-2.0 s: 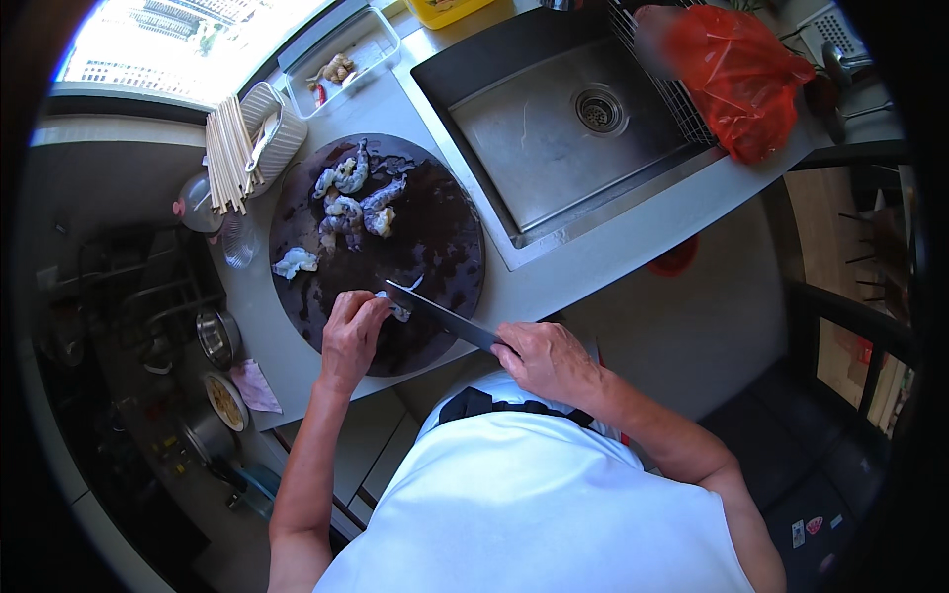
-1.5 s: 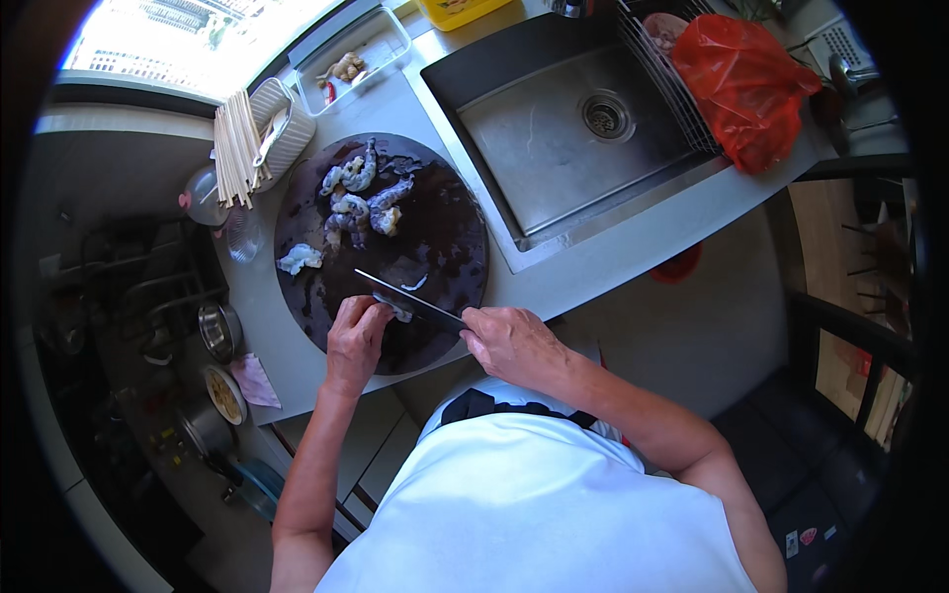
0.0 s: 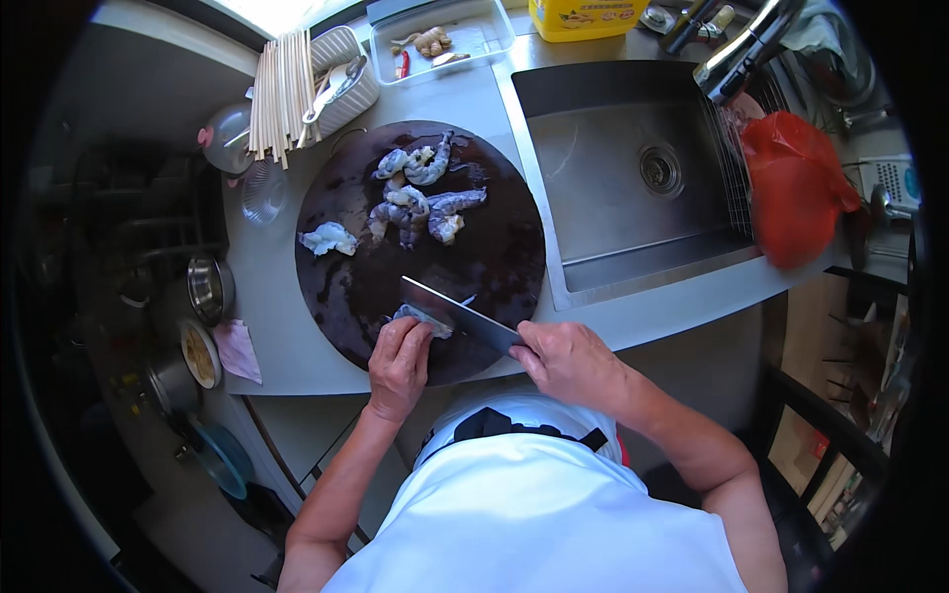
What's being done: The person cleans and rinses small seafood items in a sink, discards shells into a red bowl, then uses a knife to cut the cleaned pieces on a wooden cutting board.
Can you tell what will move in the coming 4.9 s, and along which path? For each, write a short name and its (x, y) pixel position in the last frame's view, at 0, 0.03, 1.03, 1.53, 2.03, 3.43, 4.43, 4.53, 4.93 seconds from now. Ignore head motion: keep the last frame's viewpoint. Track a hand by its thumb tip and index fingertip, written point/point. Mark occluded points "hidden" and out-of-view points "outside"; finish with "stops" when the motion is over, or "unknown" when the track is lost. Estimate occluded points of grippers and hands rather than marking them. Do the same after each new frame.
steel cleaver with dark handle: (454, 314) (453, 312) (446, 310) (439, 317) (412, 313) (467, 338) (519, 303) (513, 305) (456, 314)
left hand: (423, 335)/(426, 326) (424, 335)/(427, 326) (430, 339)/(428, 327) (436, 340)/(434, 331) (435, 342)/(434, 335) (441, 345)/(434, 337) (439, 332)/(427, 322) (439, 334)/(425, 325) (429, 336)/(420, 332)
right hand: (521, 353)/(532, 353) (520, 351)/(531, 350) (517, 330)/(532, 325) (514, 330)/(526, 323) (482, 330)/(492, 324) (564, 357)/(559, 353) (574, 339)/(586, 342) (570, 339)/(578, 337) (529, 335)/(536, 329)

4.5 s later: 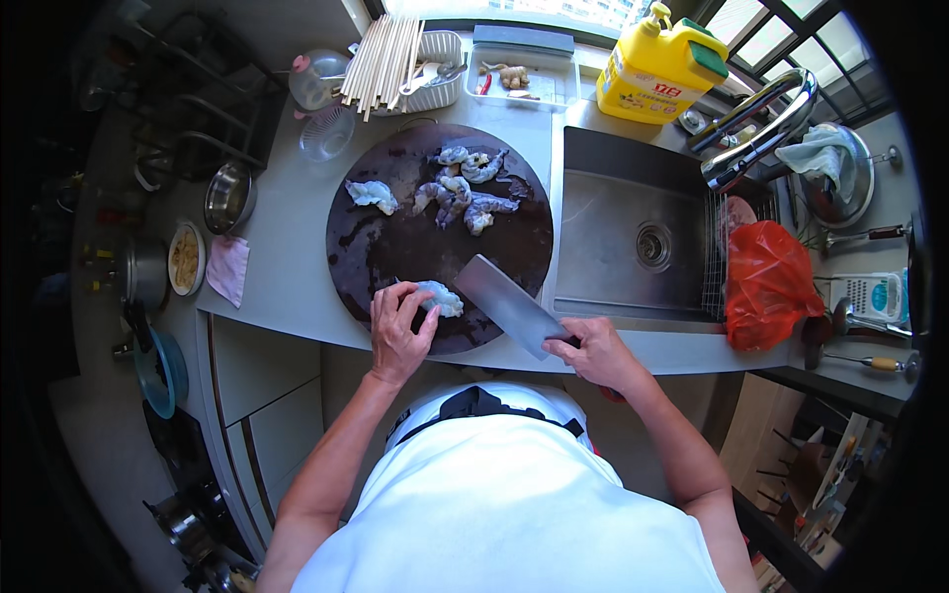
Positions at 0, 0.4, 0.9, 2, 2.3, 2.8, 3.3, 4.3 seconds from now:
steel cleaver with dark handle: (509, 304) (460, 295) (445, 300) (556, 289) (562, 299) (558, 300) (527, 295) (520, 311)
peeled raw shrimp: (436, 298) (435, 300) (435, 297) (415, 275) (362, 226) (353, 224) stops
peeled raw shrimp: (427, 193) (427, 193) (427, 193) (427, 193) (427, 193) (431, 200) (426, 257) (464, 292)
left hand: (435, 310)/(428, 297) (426, 309)/(421, 302) (423, 307)/(422, 300) (405, 273)/(402, 263) (349, 211)/(348, 202) (428, 209)/(425, 195) (419, 277)/(418, 265) (457, 289)/(453, 275)
right hand: (548, 345)/(554, 348) (516, 330)/(522, 329) (511, 329)/(510, 322) (576, 336)/(580, 346) (578, 347)/(582, 359) (572, 353)/(574, 363) (553, 349)/(555, 352) (544, 358)/(548, 366)

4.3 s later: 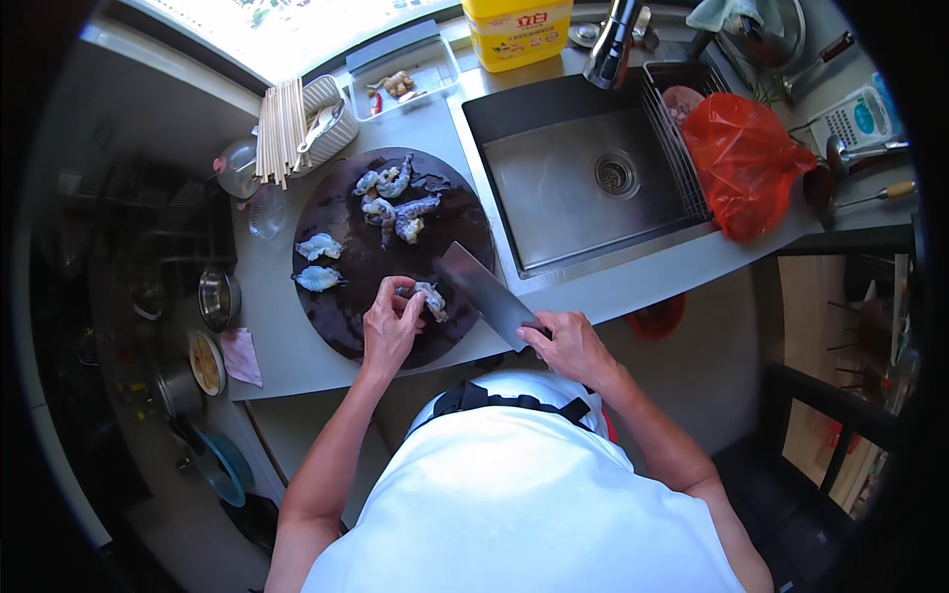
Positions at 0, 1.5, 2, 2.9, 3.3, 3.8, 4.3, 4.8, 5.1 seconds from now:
steel cleaver with dark handle: (486, 295) (448, 299) (458, 309) (466, 312) (453, 302) (443, 294) (424, 297) (422, 300) (405, 301)
left hand: (422, 298)/(415, 287) (420, 309)/(424, 301) (419, 310)/(423, 301) (420, 318)/(422, 309) (419, 322)/(420, 311) (424, 325)/(422, 314) (427, 325)/(422, 312) (423, 314)/(419, 305) (423, 314)/(419, 303)
right hand: (525, 331)/(536, 337) (488, 342)/(499, 350) (496, 350)/(506, 354) (510, 350)/(524, 355) (502, 334)/(515, 341) (497, 318)/(510, 319) (487, 310)/(498, 307) (488, 312)/(494, 308) (475, 319)/(474, 314)

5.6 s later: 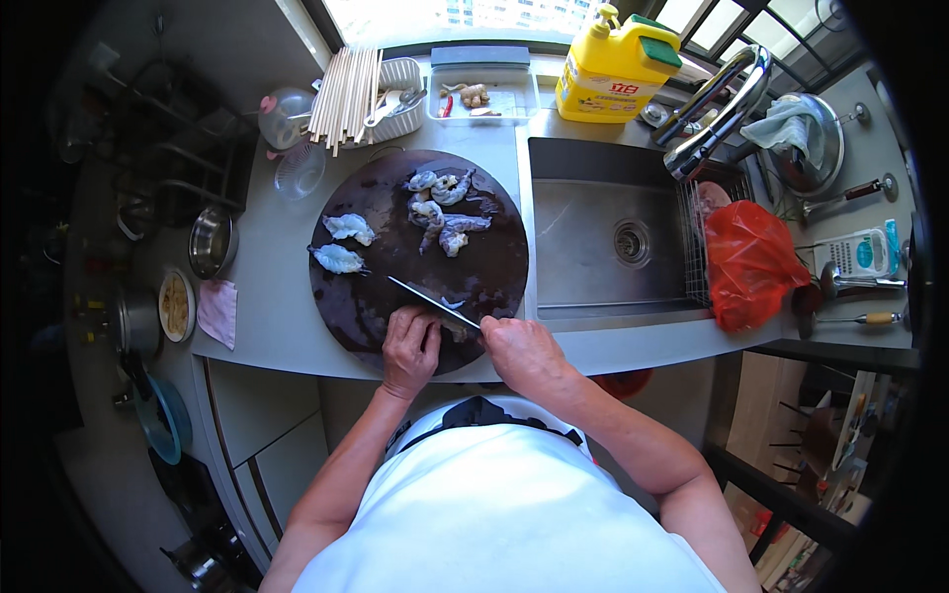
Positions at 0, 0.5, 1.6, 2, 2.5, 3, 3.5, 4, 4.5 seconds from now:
steel cleaver with dark handle: (436, 304) (454, 305) (518, 350) (546, 329) (548, 320) (549, 313) (550, 313) (535, 307) (515, 315)
peeled raw shrimp: (446, 319) (447, 325) (447, 316) (453, 323) (356, 287) (339, 284) stops
peeled raw shrimp: (457, 228) (457, 228) (457, 228) (457, 228) (457, 228) (457, 228) (467, 233) (402, 291) (440, 317)
left hand: (434, 324)/(433, 317) (432, 331)/(440, 320) (433, 326)/(429, 313) (450, 328)/(440, 315) (338, 281)/(333, 274) (441, 221)/(437, 218) (457, 248)/(456, 234) (409, 293)/(403, 282) (423, 316)/(436, 305)
right hand: (493, 342)/(494, 336) (498, 339)/(507, 341) (551, 382)/(562, 387) (568, 371)/(579, 382) (565, 364)/(574, 378) (567, 361)/(567, 368) (566, 360)/(564, 366) (556, 355)/(556, 361) (545, 360)/(547, 365)

